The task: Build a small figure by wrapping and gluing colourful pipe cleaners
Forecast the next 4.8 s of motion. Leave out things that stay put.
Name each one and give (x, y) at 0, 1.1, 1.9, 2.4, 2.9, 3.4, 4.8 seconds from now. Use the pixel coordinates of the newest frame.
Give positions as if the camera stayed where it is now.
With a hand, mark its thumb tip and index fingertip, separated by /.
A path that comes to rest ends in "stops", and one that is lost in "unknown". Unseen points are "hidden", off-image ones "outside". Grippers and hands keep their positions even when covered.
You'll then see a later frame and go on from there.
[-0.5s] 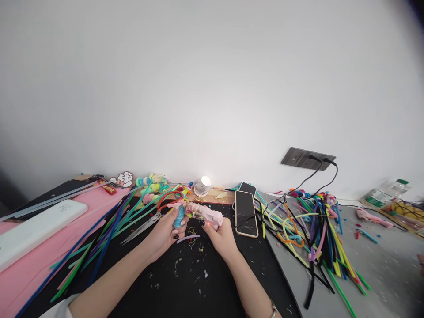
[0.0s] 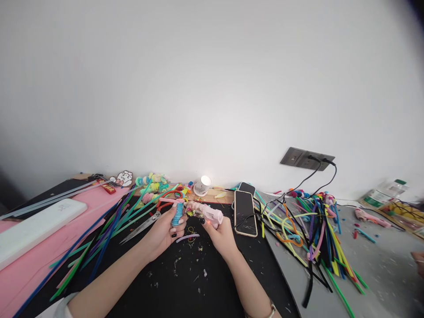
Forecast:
blue and pink pipe cleaner figure: (178, 214) (185, 214) (188, 227) (186, 221) (187, 224) (190, 224) (185, 217)
left hand: (179, 202)/(181, 215) (189, 214)/(186, 222) (191, 215)/(193, 229) (189, 212)/(188, 224) (190, 212)/(195, 224) (191, 213)/(197, 221) (193, 218)/(189, 222)
right hand: (203, 220)/(198, 211) (200, 231)/(203, 232) (205, 215)/(204, 226) (204, 217)/(204, 230) (204, 218)/(204, 230) (205, 217)/(206, 230) (202, 227)/(202, 242)

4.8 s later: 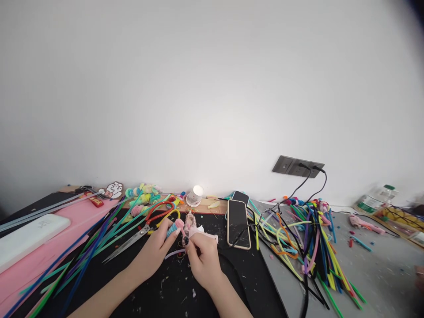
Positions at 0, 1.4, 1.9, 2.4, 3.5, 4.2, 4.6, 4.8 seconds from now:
left hand: (180, 231)/(176, 237) (170, 217)/(172, 222) (170, 218)/(171, 222) (170, 217)/(169, 224) (170, 216)/(170, 222) (172, 217)/(174, 225) (179, 230)/(175, 236) (180, 228)/(177, 236)
right hand: (189, 241)/(189, 258) (190, 236)/(186, 221) (189, 236)/(184, 222) (190, 235)/(185, 223) (191, 234)/(187, 221) (203, 237)/(202, 225) (180, 248)/(187, 245) (191, 237)/(188, 249)

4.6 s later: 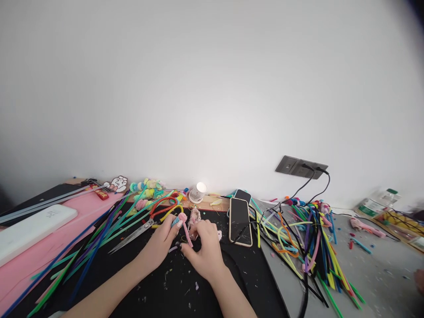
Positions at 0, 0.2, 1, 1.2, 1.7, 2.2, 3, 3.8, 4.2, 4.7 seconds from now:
blue and pink pipe cleaner figure: (177, 222) (178, 223) (180, 230) (179, 231) (181, 230) (181, 231) (181, 228) (179, 224) (174, 220) (171, 218)
left hand: (184, 224)/(180, 230) (185, 223)/(182, 230) (182, 219)/(187, 229) (181, 218)/(185, 230) (186, 225)/(190, 229) (186, 224)/(189, 233) (185, 223)/(188, 233) (185, 226)/(179, 235) (181, 218)/(181, 228) (174, 210)/(173, 218)
right hand: (185, 242)/(191, 240) (196, 232)/(193, 243) (197, 225)/(194, 238) (196, 225)/(194, 239) (195, 226)/(194, 241) (195, 226)/(194, 241) (195, 226)/(192, 240) (193, 232)/(190, 244) (201, 227)/(194, 232) (208, 240)/(207, 224)

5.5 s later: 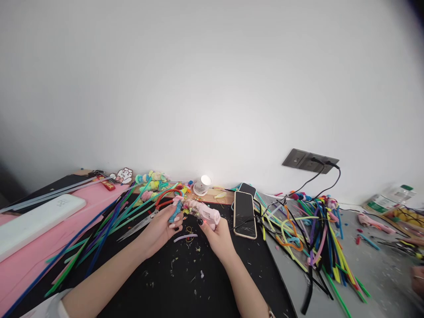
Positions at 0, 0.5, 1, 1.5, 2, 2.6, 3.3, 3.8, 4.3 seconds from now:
blue and pink pipe cleaner figure: (176, 211) (176, 211) (175, 210) (175, 210) (174, 205) (185, 214) (189, 224) (188, 223) (189, 220)
left hand: (180, 201)/(179, 209) (181, 202)/(178, 211) (179, 201)/(176, 210) (179, 202)/(177, 210) (180, 203)/(179, 209) (190, 217)/(188, 220) (189, 213)/(196, 221) (189, 212)/(196, 223) (193, 216)/(193, 224)
right hand: (200, 221)/(195, 210) (200, 221)/(195, 212) (201, 220)/(196, 209) (201, 220)/(197, 212) (208, 228)/(210, 211) (202, 222)/(202, 232) (202, 216)/(204, 229) (201, 217)/(201, 230) (200, 218)/(200, 231)

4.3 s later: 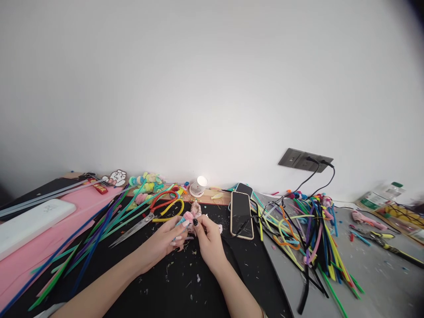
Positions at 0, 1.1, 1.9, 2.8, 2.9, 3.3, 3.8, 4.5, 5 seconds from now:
blue and pink pipe cleaner figure: (184, 223) (183, 222) (182, 220) (170, 215) (168, 214) (170, 216) (169, 216) (168, 215) (171, 214)
left hand: (187, 219)/(187, 227) (187, 220)/(186, 230) (187, 223)/(186, 226) (173, 205)/(177, 214) (172, 204)/(175, 212) (173, 204)/(179, 208) (172, 205)/(178, 211) stops
right hand: (195, 221)/(195, 234) (195, 224)/(193, 235) (191, 232)/(188, 242) (203, 223)/(202, 214) (200, 221)/(198, 217) (194, 226)/(191, 221) (193, 227)/(190, 221) (194, 226)/(191, 220) (203, 230)/(204, 213)

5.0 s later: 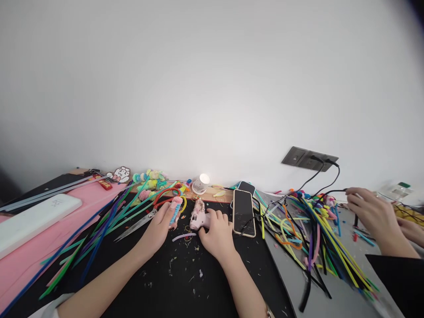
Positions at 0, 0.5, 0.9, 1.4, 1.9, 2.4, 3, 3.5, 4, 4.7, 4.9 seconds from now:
blue and pink pipe cleaner figure: (175, 210) (183, 215) (186, 219) (186, 225) (187, 222) (188, 221) (188, 223) (187, 222) (185, 217) (181, 216) (178, 215)
left hand: (177, 204)/(181, 209) (187, 218)/(186, 222) (189, 216)/(189, 224) (189, 214)/(195, 224) (191, 216)/(194, 225) (191, 219)/(193, 227) (189, 216)/(192, 227) (190, 217)/(191, 226) (190, 218)/(186, 228) (183, 208)/(186, 214) (181, 205)/(183, 214)
right hand: (205, 226)/(207, 211) (194, 225)/(193, 232) (198, 222)/(196, 228) (198, 219)/(197, 228) (198, 219)/(198, 228) (198, 219)/(198, 227) (197, 220)/(197, 229) (197, 221)/(198, 230) (196, 221)/(195, 229) (209, 216)/(204, 217) (210, 227)/(209, 214)

